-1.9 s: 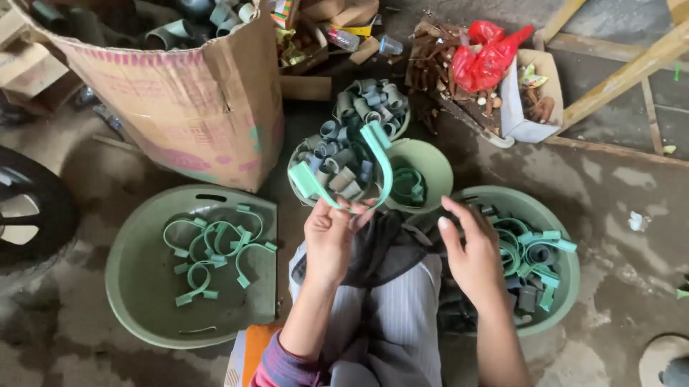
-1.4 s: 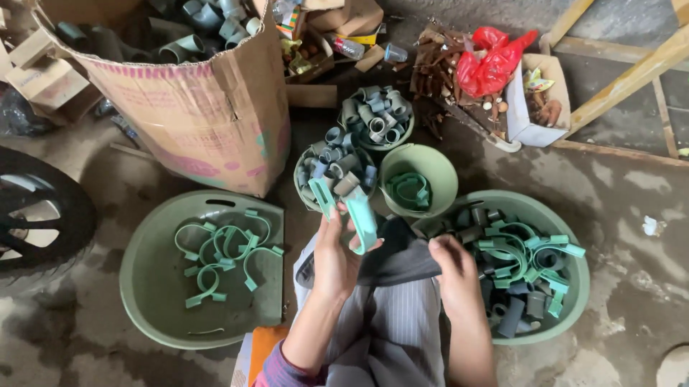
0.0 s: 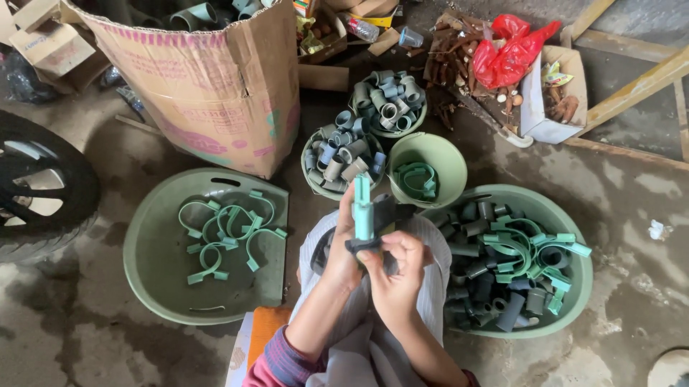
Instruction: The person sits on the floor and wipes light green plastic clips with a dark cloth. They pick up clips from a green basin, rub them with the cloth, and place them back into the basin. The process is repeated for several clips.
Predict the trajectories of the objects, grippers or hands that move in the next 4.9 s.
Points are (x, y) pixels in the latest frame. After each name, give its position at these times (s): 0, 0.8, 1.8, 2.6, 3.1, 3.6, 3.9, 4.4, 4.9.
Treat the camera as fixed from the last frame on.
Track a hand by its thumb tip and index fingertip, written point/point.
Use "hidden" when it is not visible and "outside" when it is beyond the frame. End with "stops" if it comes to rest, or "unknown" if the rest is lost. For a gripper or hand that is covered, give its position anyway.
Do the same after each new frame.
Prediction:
light green plastic clip: (364, 215) (383, 220) (354, 244) (369, 228) (362, 248) (361, 271) (365, 265) (361, 251) (354, 265)
dark cloth with lime patch: (382, 228) (387, 235) (374, 236) (368, 229) (378, 230) (374, 237) (373, 243) (367, 254) (393, 241)
left hand: (370, 231)/(358, 183) (364, 208)/(368, 178) (318, 218)/(312, 195) (329, 215)/(338, 218) (338, 220)/(351, 221) (308, 220)/(330, 203) (301, 219)/(325, 250) (303, 226)/(318, 256) (301, 194)/(323, 204)
right hand: (364, 254)/(386, 241) (379, 255)/(386, 248) (382, 242)/(377, 239) (380, 244)/(370, 242) (384, 244)/(394, 238) (389, 258)/(387, 249) (393, 241)/(395, 235) (390, 226)/(388, 223) (428, 221)/(431, 211)

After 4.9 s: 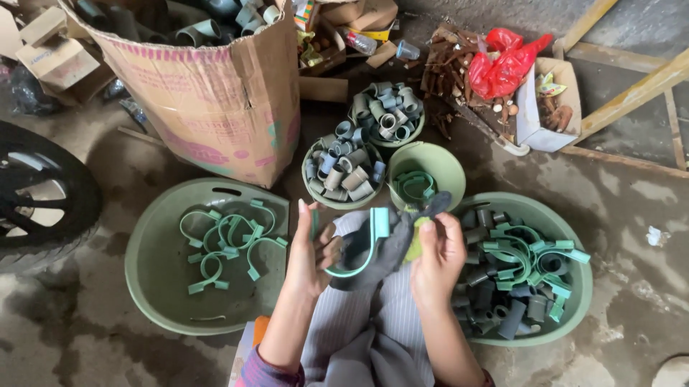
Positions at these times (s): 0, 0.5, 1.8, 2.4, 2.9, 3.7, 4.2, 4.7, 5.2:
light green plastic clip: (355, 270) (352, 227) (354, 225) (374, 229) (374, 225) (316, 235) (371, 223) (360, 216) (360, 237)
dark cloth with lime patch: (393, 245) (385, 234) (390, 252) (394, 244) (404, 247) (382, 247) (390, 244) (380, 261) (383, 260)
left hand: (303, 200)/(324, 209) (337, 208)/(335, 235) (333, 215)/(335, 180) (372, 251)/(368, 201) (380, 244)/(366, 187) (365, 255)/(368, 212) (381, 245)/(363, 201) (355, 237)/(378, 235) (336, 231)/(348, 211)
right hand: (427, 226)/(430, 216) (356, 269)/(354, 255) (425, 246)/(444, 234) (393, 238)/(390, 226) (430, 228)/(435, 220) (395, 242)/(380, 231) (388, 238)/(394, 223) (379, 258)/(369, 255) (384, 258)/(383, 260)

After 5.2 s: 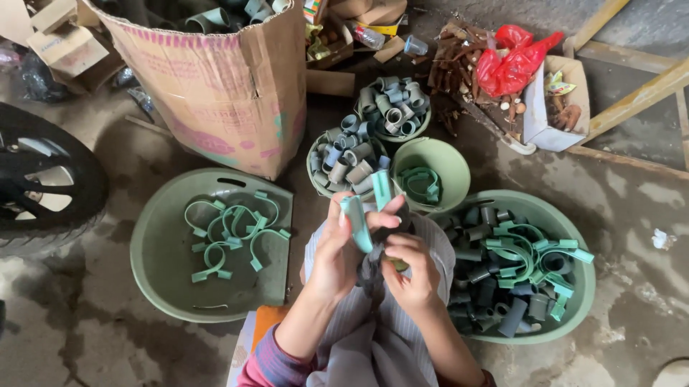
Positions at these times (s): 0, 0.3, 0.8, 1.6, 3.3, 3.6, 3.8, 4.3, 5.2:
light green plastic clip: (363, 226) (389, 193) (414, 208) (408, 226) (379, 211) (373, 210) (365, 210) (354, 213) (346, 230)
dark cloth with lime patch: (385, 249) (389, 238) (390, 246) (378, 234) (385, 232) (388, 227) (383, 225) (378, 226) (396, 236)
left hand: (340, 218)/(352, 200) (364, 232)/(381, 209) (369, 247)/(387, 220) (332, 239)/(360, 224) (362, 272)/(371, 267) (360, 266)/(379, 265) (360, 264)/(380, 261) (370, 276)/(390, 276) (396, 292)/(411, 305)
right hand: (386, 248)/(386, 250) (378, 245)/(396, 224) (379, 243)/(383, 249) (384, 255)/(373, 248) (396, 225)/(398, 224) (405, 219)/(420, 226) (408, 217)/(417, 229) (379, 225)/(395, 224) (428, 231)/(435, 218)

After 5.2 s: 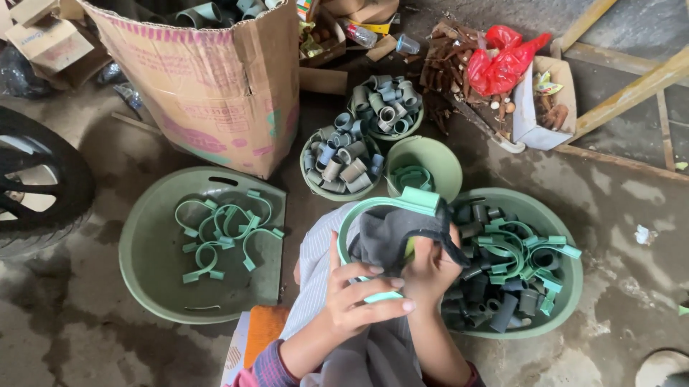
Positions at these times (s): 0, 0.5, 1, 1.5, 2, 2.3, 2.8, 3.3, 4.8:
light green plastic clip: (346, 228) (364, 230) (387, 259) (383, 274) (384, 276) (381, 277) (374, 280) (378, 290) (383, 238)
dark cloth with lime patch: (394, 234) (398, 231) (411, 238) (411, 236) (411, 235) (410, 238) (420, 238) (397, 246) (398, 243)
left hand: (396, 290)/(411, 302) (402, 292)/(429, 312) (373, 276)/(390, 251) (390, 235)/(400, 221) (386, 238)/(395, 218) (383, 238)/(391, 218) (374, 241)/(380, 222) (378, 244)/(383, 224) (374, 252)/(358, 223)
right hand: (427, 229)/(433, 215) (418, 221)/(417, 207) (434, 227)/(430, 231) (423, 227)/(429, 213) (419, 225)/(426, 210) (412, 225)/(418, 211) (444, 223)/(449, 218) (411, 230)/(404, 234) (430, 236)/(438, 227)

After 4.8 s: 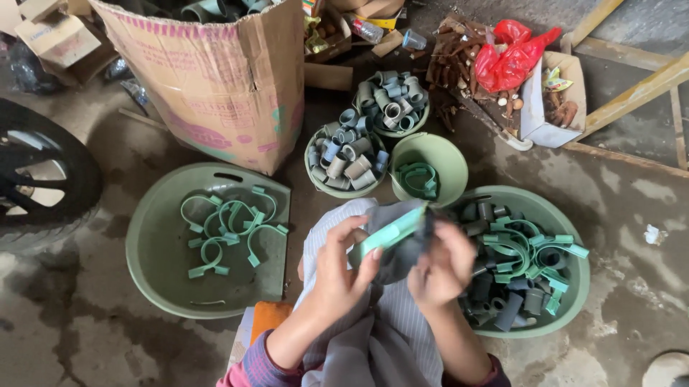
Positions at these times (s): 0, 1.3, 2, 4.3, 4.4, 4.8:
light green plastic clip: (385, 236) (355, 209) (340, 259) hidden hidden hidden
dark cloth with lime patch: (401, 242) (404, 246) (383, 250) (402, 148) (423, 173) (377, 229)
left hand: (376, 250)/(360, 221) (369, 237)/(374, 203) (307, 199)/(333, 222) (369, 156)/(370, 146) (359, 196)/(362, 179) (301, 255)/(311, 220)
right hand: (433, 235)/(441, 226) (384, 240)/(391, 226) (381, 254)/(374, 254) (393, 197)/(395, 175) (411, 146)/(402, 157) (359, 185)/(355, 165)

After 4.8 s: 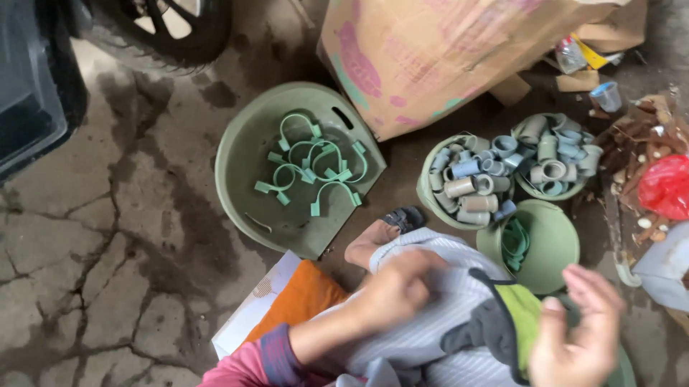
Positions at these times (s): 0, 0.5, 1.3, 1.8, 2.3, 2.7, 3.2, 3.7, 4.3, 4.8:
dark cloth with lime patch: (497, 325) (497, 325) (497, 325) (497, 325) (517, 309) outside (547, 375) outside outside outside
light green plastic clip: (279, 172) (279, 172) (335, 120) (575, 282) (550, 317) (621, 360) outside (584, 356) outside outside
left hand: (410, 292)/(445, 267) (313, 192)/(312, 190) (340, 151)/(338, 141) (531, 318)/(550, 307) (498, 317)/(510, 331) (548, 359)/(536, 358) outside (524, 347)/(491, 371) (523, 355)/(480, 383) (533, 359)/outside
right hand: (555, 297)/(570, 275) (336, 166)/(329, 165) (353, 148)/(350, 154) (575, 333)/(558, 307) (502, 314)/(510, 314) outside (562, 374)/(582, 366) (546, 386)/outside outside outside

